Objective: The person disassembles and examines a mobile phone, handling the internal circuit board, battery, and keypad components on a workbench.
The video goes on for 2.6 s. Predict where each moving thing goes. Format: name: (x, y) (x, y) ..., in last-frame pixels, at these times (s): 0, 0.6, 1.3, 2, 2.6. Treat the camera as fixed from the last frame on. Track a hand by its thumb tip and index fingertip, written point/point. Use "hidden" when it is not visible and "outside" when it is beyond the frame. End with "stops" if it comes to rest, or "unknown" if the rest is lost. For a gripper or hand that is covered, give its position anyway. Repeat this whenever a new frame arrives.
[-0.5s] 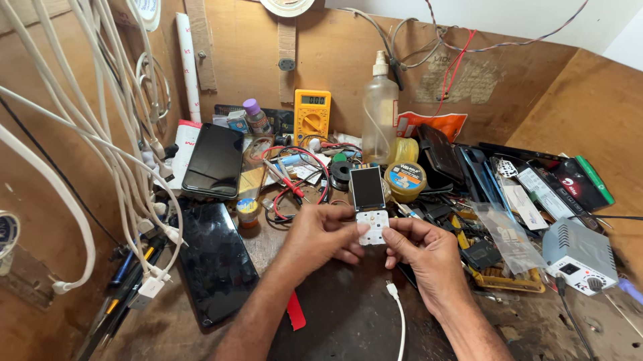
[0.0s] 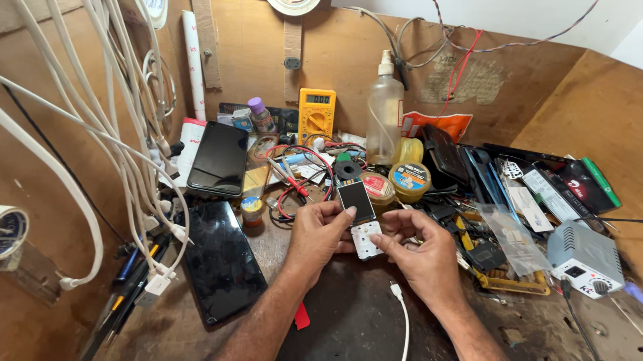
phone circuit board with screen and white keypad: (360, 220) (361, 221) (377, 208) (356, 209) (367, 214)
flat black phone battery: (408, 267) (408, 267) (408, 267) (408, 267) (413, 251)
left hand: (353, 209)/(357, 214) (353, 211)/(360, 212) (364, 209)/(363, 198) (353, 199)/(363, 198) (350, 199)/(379, 203)
right hand: (375, 240)/(384, 223) (373, 241)/(380, 227) (391, 222)/(391, 221) (419, 242)/(425, 238) (405, 258)/(420, 252)

